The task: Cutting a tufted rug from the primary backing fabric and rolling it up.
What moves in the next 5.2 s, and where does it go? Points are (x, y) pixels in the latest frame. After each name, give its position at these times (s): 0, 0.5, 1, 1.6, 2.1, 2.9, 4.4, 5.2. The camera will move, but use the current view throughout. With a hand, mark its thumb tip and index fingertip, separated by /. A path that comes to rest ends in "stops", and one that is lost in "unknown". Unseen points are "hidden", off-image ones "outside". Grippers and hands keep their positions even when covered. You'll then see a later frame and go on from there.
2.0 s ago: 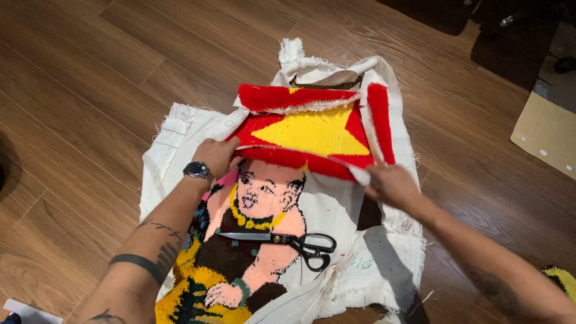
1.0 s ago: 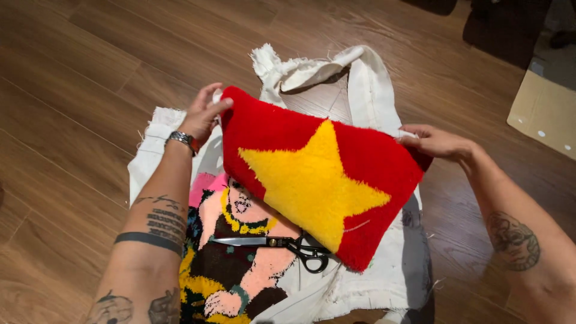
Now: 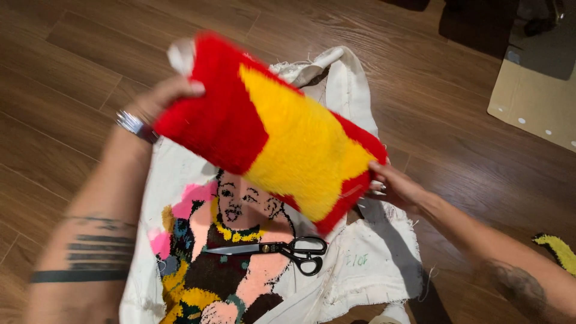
red tufted rug with yellow star: (284, 140) (234, 109) (255, 134) (252, 131) (251, 127) (240, 127) (240, 130) (243, 133)
left hand: (201, 90)/(208, 72) (275, 153)/(319, 150) (268, 223)/(277, 210) (236, 226)/(237, 222) (225, 202)/(219, 214) (230, 213)/(237, 204) (252, 195)/(253, 179) (220, 200)/(219, 182)
right hand: (372, 162)/(374, 166) (347, 118)/(345, 99) (284, 204)/(282, 198) (334, 193)/(329, 184) (334, 177)/(341, 178) (320, 184)/(314, 170) (298, 174)/(287, 164) (299, 170)/(297, 155)

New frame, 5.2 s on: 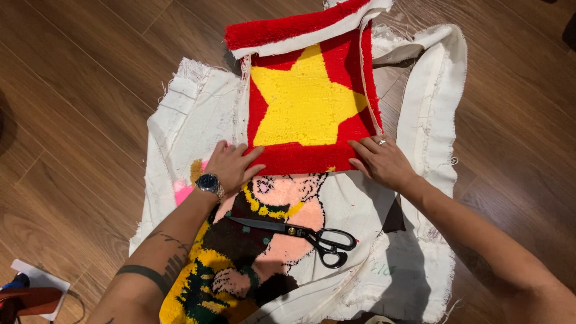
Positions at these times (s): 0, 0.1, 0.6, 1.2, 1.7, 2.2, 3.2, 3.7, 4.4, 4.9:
red tufted rug with yellow star: (304, 103) (305, 101) (309, 98) (321, 102) (325, 105) (327, 103) (312, 111) (313, 116) (298, 66) (299, 150)
left hand: (261, 165)/(262, 147) (263, 160)/(262, 145) (274, 174)/(286, 141) (287, 133)/(276, 133) (288, 132)/(283, 125) (284, 156)/(292, 122) (285, 206)/(275, 186) (274, 196)/(285, 175) (211, 49)/(221, 2) outside
right hand: (351, 160)/(351, 143) (354, 156)/(346, 141) (354, 164)/(346, 136) (380, 151)/(374, 139) (372, 169)/(368, 137) (378, 157)/(364, 122) (338, 206)/(340, 175) (355, 199)/(347, 183) (376, 88)/(389, 67) (421, 88)/(407, 89)

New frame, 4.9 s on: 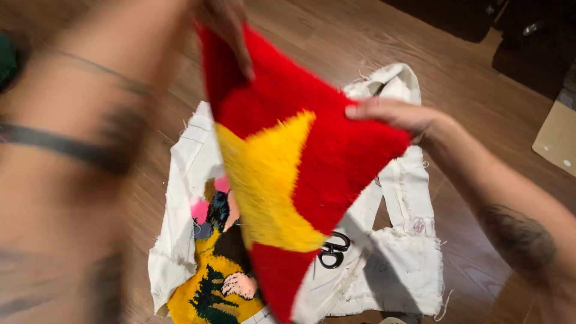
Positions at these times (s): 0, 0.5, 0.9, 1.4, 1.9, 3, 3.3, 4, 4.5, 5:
red tufted rug with yellow star: (270, 176) (303, 205) (297, 210) (292, 211) (300, 207) (294, 207) (295, 206) (309, 207) (310, 211) (306, 213)
left hand: (248, 62)/(240, 43) (303, 125)/(309, 118) (327, 147)/(317, 133) (311, 148)/(321, 140) (315, 146)/(321, 136) (321, 155)/(322, 146) (302, 168)/(301, 166) (300, 157)/(299, 154) (312, 147)/(309, 145) (304, 156)/(300, 153)
right hand: (352, 113)/(345, 115) (367, 169)/(378, 158) (359, 174)/(369, 167) (380, 160)/(379, 172) (386, 171)/(387, 168) (370, 193)/(366, 181) (355, 205)/(355, 188) (379, 198)/(377, 199) (394, 191)/(381, 179) (379, 203)/(365, 184)

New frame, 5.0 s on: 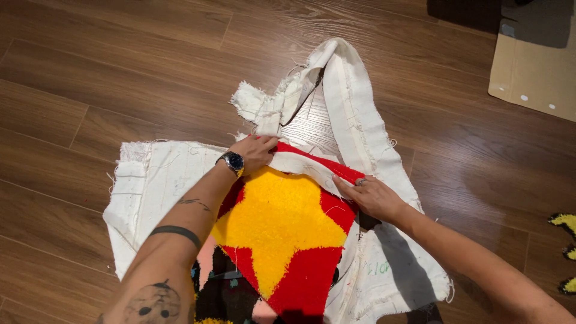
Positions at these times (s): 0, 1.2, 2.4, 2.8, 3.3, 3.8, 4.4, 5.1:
red tufted rug with yellow star: (282, 221) (277, 217) (285, 225) (286, 229) (290, 233) (275, 222) (256, 222) (248, 210)
left hand: (266, 159)/(262, 156) (310, 175)/(299, 156) (271, 170)/(279, 149) (268, 171)/(281, 165) (261, 171)/(277, 146) (242, 176)/(254, 158) (170, 183)/(178, 172) (151, 218)/(159, 229)
right hand: (354, 192)/(336, 176) (328, 175)/(331, 173) (340, 196)/(344, 179) (337, 212)/(336, 186) (369, 208)/(370, 200) (373, 165)/(365, 131) (304, 193)/(297, 180) (311, 152)/(309, 153)

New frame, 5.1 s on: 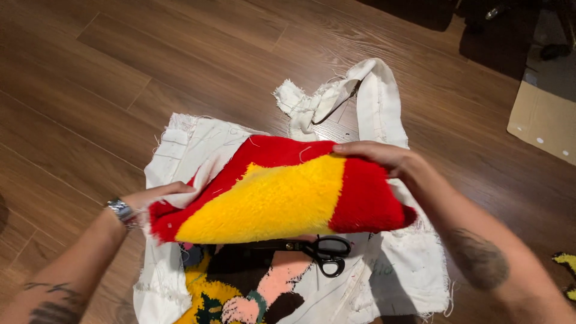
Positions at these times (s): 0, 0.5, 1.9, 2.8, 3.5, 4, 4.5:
red tufted rug with yellow star: (275, 196) (262, 194) (254, 182) (236, 219) (247, 219) (241, 225) (249, 224)
left hand: (188, 191)/(191, 204) (200, 196)/(197, 187) (194, 179)/(187, 177) (185, 204)/(185, 180) (192, 207)/(194, 186) (186, 211)/(211, 191) (212, 200)/(218, 196)
right hand: (340, 149)/(335, 153) (356, 221)/(349, 208) (321, 239)/(327, 249) (237, 156)/(208, 134) (260, 133)/(252, 134) (264, 158)/(235, 155) (247, 170)/(257, 169)

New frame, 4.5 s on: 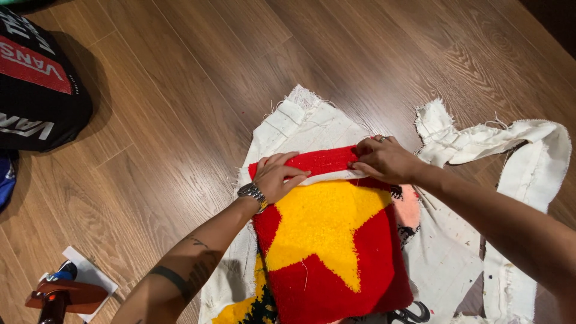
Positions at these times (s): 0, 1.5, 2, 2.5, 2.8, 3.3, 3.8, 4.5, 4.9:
red tufted rug with yellow star: (326, 221) (328, 220) (318, 229) (320, 223) (317, 223) (314, 230) (322, 208) (335, 213) (333, 211)
left hand: (305, 178)/(308, 175) (281, 177)/(288, 155) (270, 197)/(294, 186) (322, 183)/(305, 178) (323, 197)/(308, 175) (297, 200)/(307, 174) (309, 125)/(310, 142) (361, 171)/(353, 145) (343, 155)/(371, 145)
right hand: (354, 169)/(360, 170) (375, 160)/(374, 143) (373, 201)/(351, 181) (376, 195)/(352, 178) (375, 192)/(364, 159) (388, 211)/(386, 180) (403, 150)/(387, 139) (371, 172)/(372, 141) (390, 175)/(378, 182)

